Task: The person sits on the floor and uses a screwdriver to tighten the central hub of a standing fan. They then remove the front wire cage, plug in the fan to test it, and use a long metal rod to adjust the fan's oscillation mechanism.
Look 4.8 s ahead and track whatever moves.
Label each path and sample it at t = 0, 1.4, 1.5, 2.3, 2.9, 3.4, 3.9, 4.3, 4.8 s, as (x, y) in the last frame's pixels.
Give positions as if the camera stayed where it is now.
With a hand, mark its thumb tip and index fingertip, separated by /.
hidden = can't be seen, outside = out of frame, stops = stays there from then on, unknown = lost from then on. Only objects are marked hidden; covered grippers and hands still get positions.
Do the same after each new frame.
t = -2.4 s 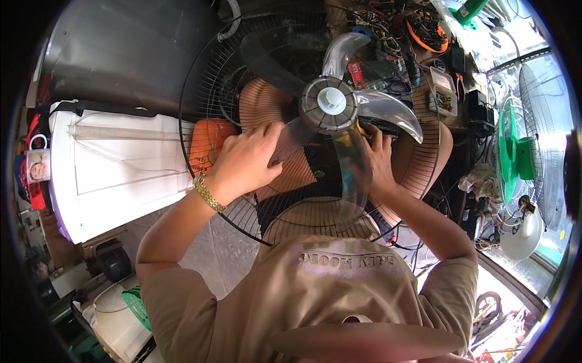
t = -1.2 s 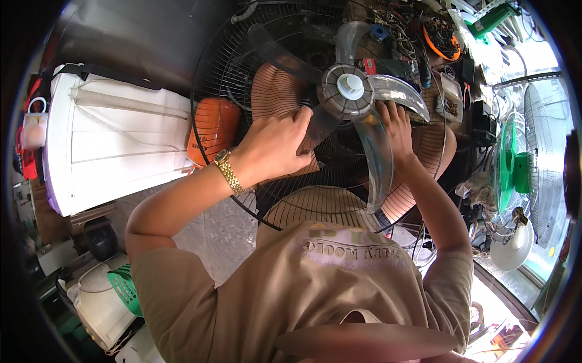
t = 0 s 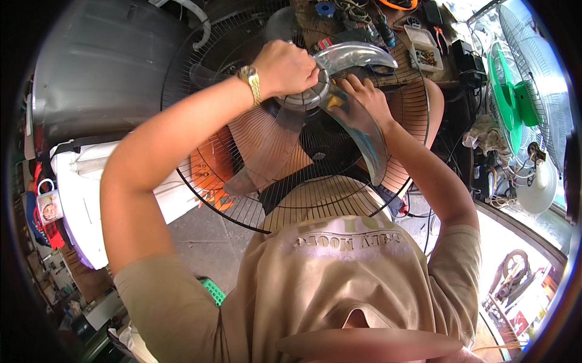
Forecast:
electric fan with black wire guard and clear blades: (300, 95) (302, 94) (304, 93) (294, 98) (179, 91) (382, 55) (407, 47) (412, 52) (403, 60)
yellow-handled pliers: (335, 98) (340, 98) (342, 99) (403, 57) (370, 55) hidden hidden hidden hidden
left hand: (317, 77)/(299, 70) (284, 79)/(281, 59) (274, 78)/(271, 58) (167, 160)/(175, 123) unknown
right hand: (334, 109)/(341, 86) (344, 113)/(350, 92) (348, 114)/(353, 94) (395, 61)/(392, 61) (359, 58)/(356, 56) (370, 60)/(360, 64) (388, 59)/(381, 61) (395, 67)/(390, 68) (399, 72)/(395, 72)

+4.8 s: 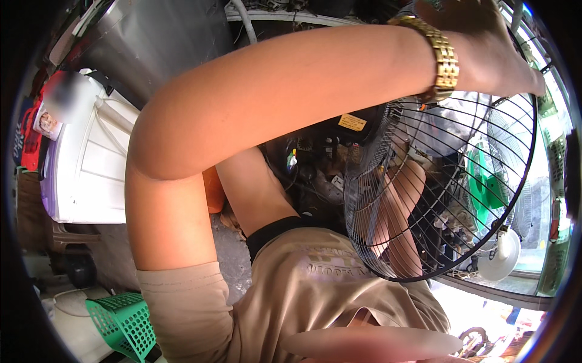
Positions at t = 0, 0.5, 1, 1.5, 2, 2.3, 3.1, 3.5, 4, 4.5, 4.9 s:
electric fan with black wire guard and clear blades: (427, 141) (423, 138) (429, 140) (429, 138) (389, 130) (374, 105) (384, 109) (378, 111) (380, 118) (431, 143) (433, 141)
yellow-handled pliers: hidden (396, 153) (391, 150) (388, 143) (412, 139) stops
left hand: (527, 87)/(479, 27) (510, 54)/outside (544, 94)/(481, 14) (539, 79)/(469, 5) (497, 30)/(466, 8) (469, 13)/outside (466, 13)/outside (455, 8)/outside (495, 38)/outside (525, 102)/(486, 16) (530, 107)/(492, 17)
right hand: (398, 156)/(394, 156) (397, 158)/(395, 157) (394, 162)/(397, 161) (389, 133)/(394, 131) (395, 102)/(386, 100) (384, 101)/(385, 101) (383, 140)/(385, 87) (377, 115)/(384, 85) (380, 118)/(387, 87) (407, 137)/(410, 114) (412, 103)/(422, 86)

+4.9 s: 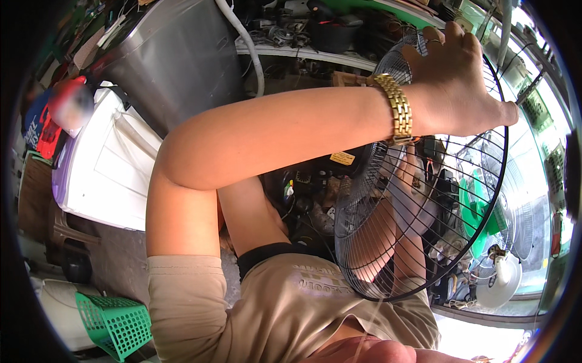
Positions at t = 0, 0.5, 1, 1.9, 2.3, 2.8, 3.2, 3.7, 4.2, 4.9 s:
electric fan with black wire guard and clear blades: (414, 168) (422, 178) (422, 179) (418, 178) (345, 163) (293, 154) (289, 168) (290, 166) (306, 173) (274, 163)
left hand: (502, 116)/(460, 34) (517, 129)/(480, 42) (515, 128)/(479, 42) (511, 112)/(474, 33) (419, 10)/(394, 6) (205, 74)/(229, 45) (198, 116)/(215, 94) (211, 114)/(214, 111) (224, 105)/(225, 108) (214, 85)/(223, 92)
right hand: (398, 134)/(410, 117) (401, 105)/(414, 91) (398, 94)/(411, 82) (406, 166)/(420, 158) (373, 182)/(386, 178) (357, 203)/(355, 202) (364, 233)/(370, 222) (350, 248)/(360, 233) (355, 272)/(363, 256) (426, 286)/(426, 281)

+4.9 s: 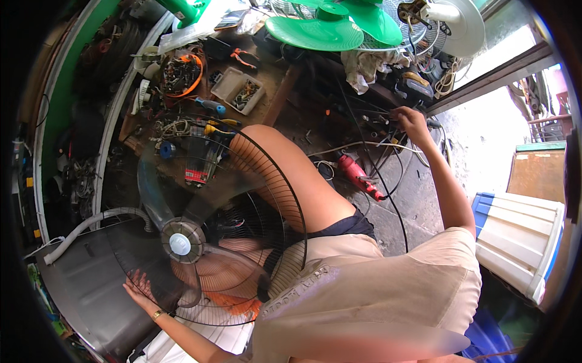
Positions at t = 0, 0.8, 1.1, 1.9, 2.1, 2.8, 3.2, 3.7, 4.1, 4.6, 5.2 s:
electric fan with black wire guard and clear blades: (195, 231) (191, 239) (189, 243) (192, 248) (192, 249) (191, 252) (189, 249) (188, 251) (189, 250) (189, 255) (193, 258)
left hand: (121, 282)/(127, 270) (126, 283)/(131, 275) (127, 283)/(131, 275) (129, 287)/(133, 279) (130, 287)/(133, 280) (130, 287)/(133, 279) (129, 288)/(133, 280) (129, 287)/(134, 279) (128, 286)/(133, 278) (129, 288)/(134, 280) (131, 292)/(137, 284)
right hand: (398, 116)/(392, 112) (380, 107)/(377, 107) (381, 108)/(383, 105) (385, 108)/(379, 110) (380, 109)/(379, 106) (365, 119)/(366, 117) (332, 110)/(331, 109) (330, 113)/(324, 99) (314, 106)/(310, 94) (330, 104)/(327, 102) (353, 117)/(351, 116)

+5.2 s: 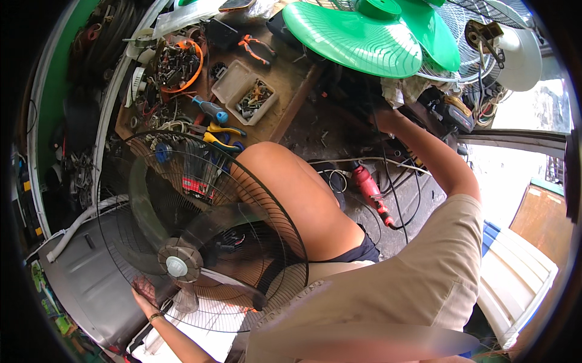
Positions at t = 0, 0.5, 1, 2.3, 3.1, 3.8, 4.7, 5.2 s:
right hand: (377, 124)/(375, 122) (382, 122)/(383, 114) (384, 113)/(382, 109) (359, 114)/(353, 109) (380, 108)/(380, 100) (381, 108)/(380, 97) (380, 112)/(377, 97) (400, 121)/(394, 117)

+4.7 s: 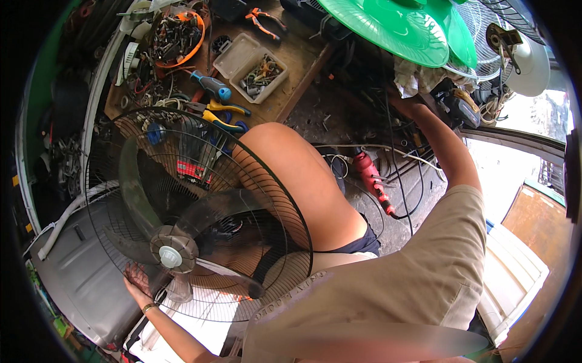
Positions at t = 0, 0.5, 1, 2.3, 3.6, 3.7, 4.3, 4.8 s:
right hand: (384, 99)/(381, 83) (406, 109)/(400, 104) (476, 130)/(473, 141) (380, 95)/(380, 89) (396, 109)/(394, 105) (398, 110)/(398, 107) (429, 122)/(427, 110) (420, 121)/(423, 106)

